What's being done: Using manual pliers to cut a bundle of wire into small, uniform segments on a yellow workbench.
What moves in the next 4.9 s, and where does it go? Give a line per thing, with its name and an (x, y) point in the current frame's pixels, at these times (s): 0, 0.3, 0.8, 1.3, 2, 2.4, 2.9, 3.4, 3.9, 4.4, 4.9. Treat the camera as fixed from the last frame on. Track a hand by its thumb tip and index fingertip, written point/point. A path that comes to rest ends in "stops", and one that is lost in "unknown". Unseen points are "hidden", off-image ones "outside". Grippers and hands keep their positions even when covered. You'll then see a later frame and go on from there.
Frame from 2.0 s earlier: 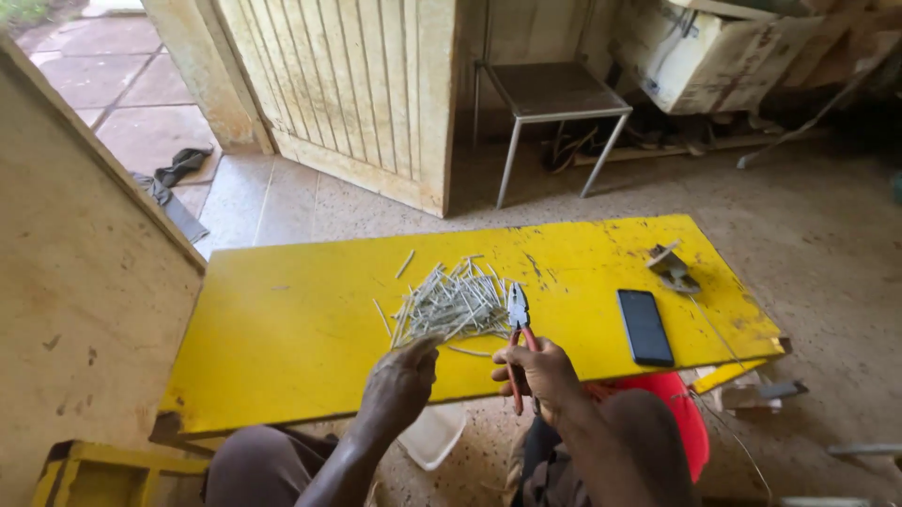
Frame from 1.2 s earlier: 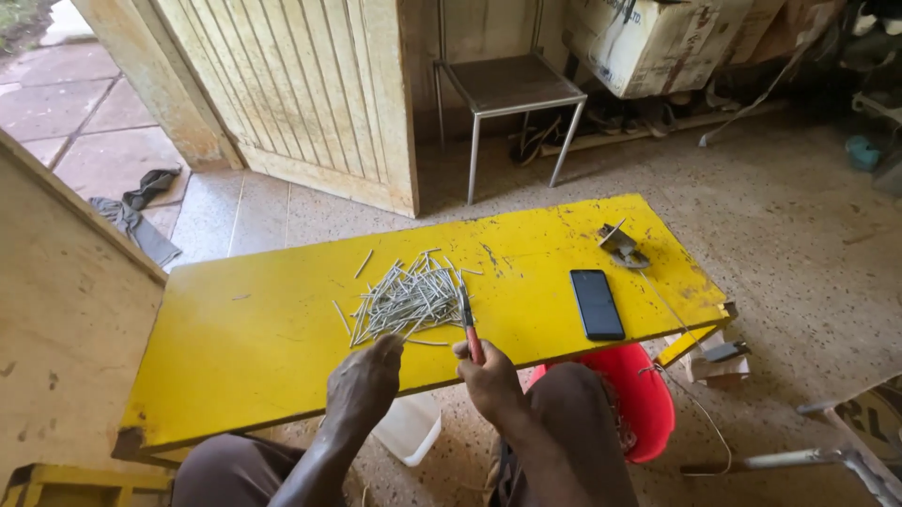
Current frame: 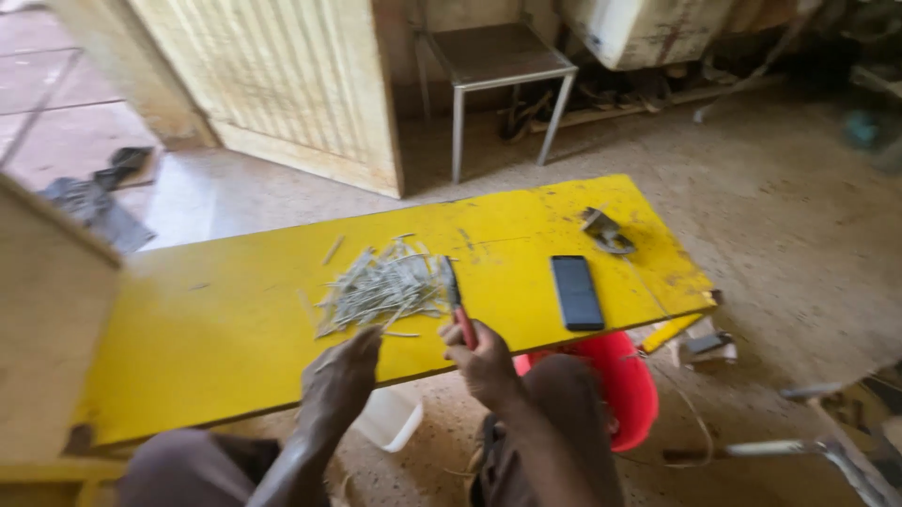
red-handled pliers: (461, 313) (475, 352) (506, 337) (470, 321) stops
bundle of long silver wires: (383, 328) (333, 374) (329, 382) (317, 385) (308, 382) stops
left hand: (379, 339)/(381, 327) (408, 341)/(413, 355) (404, 342)/(408, 346) (388, 349)/(396, 356) (385, 345)/(385, 345) stops
right hand: (449, 347)/(449, 343) (469, 387)/(455, 375) (501, 362)/(507, 346) (465, 340)/(472, 332) (588, 311)/(576, 286) (584, 313)/(569, 289) (581, 316)/(566, 288) (596, 313)/(584, 285) (590, 320)/(577, 300) (600, 321)/(589, 295) (599, 322)/(593, 296)

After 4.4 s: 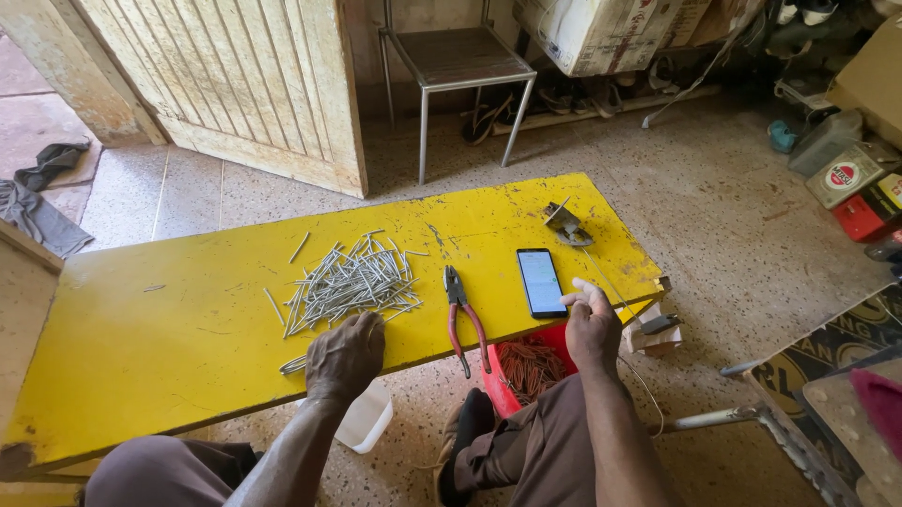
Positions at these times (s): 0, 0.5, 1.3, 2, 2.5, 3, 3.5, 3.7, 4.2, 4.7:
right hand: (581, 306)/(572, 284) (581, 308)/(576, 285) (572, 304)/(563, 275) (574, 307)/(562, 284) (563, 310)/(550, 286) (583, 306)/(574, 283) (579, 303)/(572, 282) (577, 302)/(571, 278) (572, 301)/(567, 277) (565, 301)/(558, 274)

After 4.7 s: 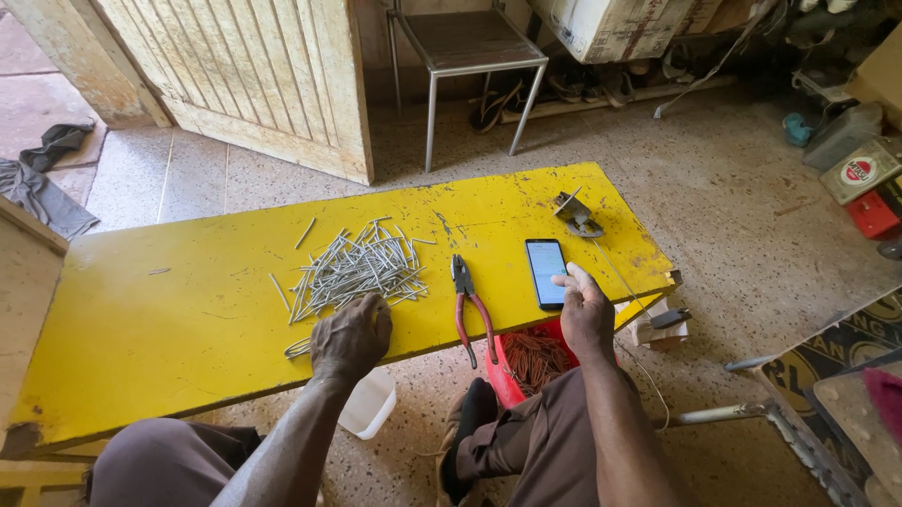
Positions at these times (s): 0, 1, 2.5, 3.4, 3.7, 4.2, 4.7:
right hand: (573, 293)/(566, 264) (570, 292)/(561, 261) (567, 296)/(571, 256) (584, 294)/(591, 262) (586, 295)/(582, 267) (575, 296)/(569, 265) (580, 289)/(575, 257)

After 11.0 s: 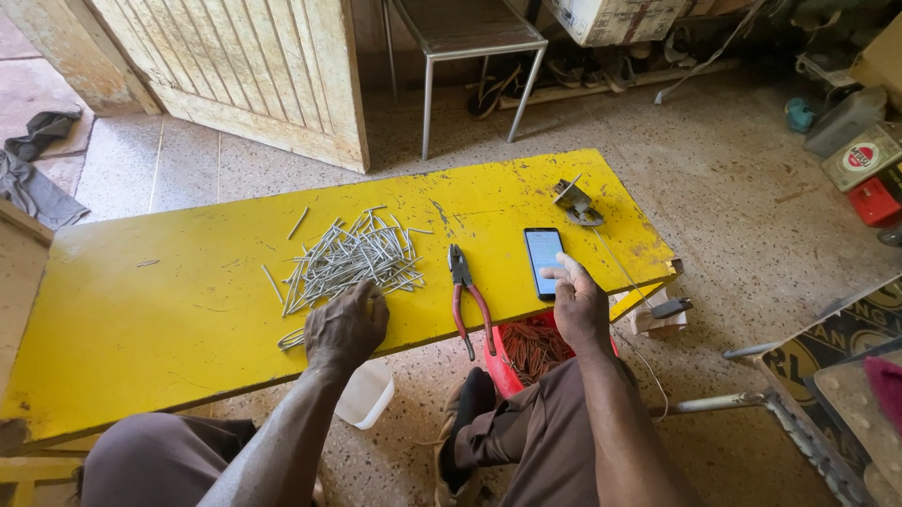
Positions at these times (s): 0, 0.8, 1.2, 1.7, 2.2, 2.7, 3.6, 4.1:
right hand: (564, 289)/(555, 254) (580, 283)/(577, 253) (561, 290)/(564, 248) (576, 287)/(587, 247) (595, 284)/(597, 256) (586, 281)/(588, 257) (575, 282)/(571, 254) (577, 282)/(576, 250)

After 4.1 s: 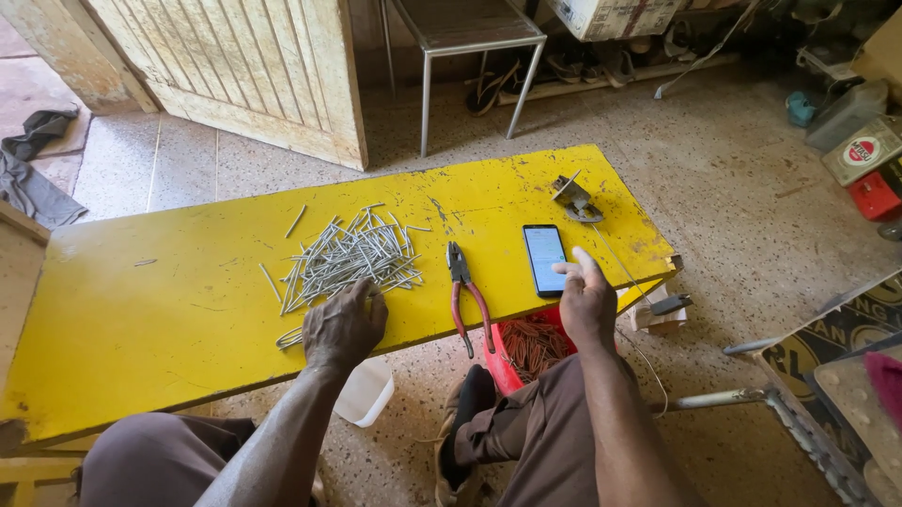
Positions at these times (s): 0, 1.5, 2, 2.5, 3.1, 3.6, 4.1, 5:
red-handled pliers: (462, 286) (460, 282) (480, 284) (453, 312) (394, 324) (370, 317) (370, 305) (362, 288)
bundle of long silver wires: (296, 338) (284, 346) (277, 357) (268, 369) (250, 338) (235, 332) (237, 329) (228, 312)
left hand: (380, 299)/(371, 300) (372, 308)/(374, 304) (346, 294)/(352, 286) (347, 294)/(353, 292) (338, 279)/(345, 280) (326, 279)/(337, 286) (337, 280)/(344, 285) (326, 263)/(339, 263)
right hand: (575, 279)/(574, 246) (436, 312)/(472, 279) (485, 274)/(480, 292) (435, 319)/(433, 325) (382, 361)/(375, 341) (352, 345)/(350, 332) (353, 327)/(359, 330) (345, 303)/(366, 330)

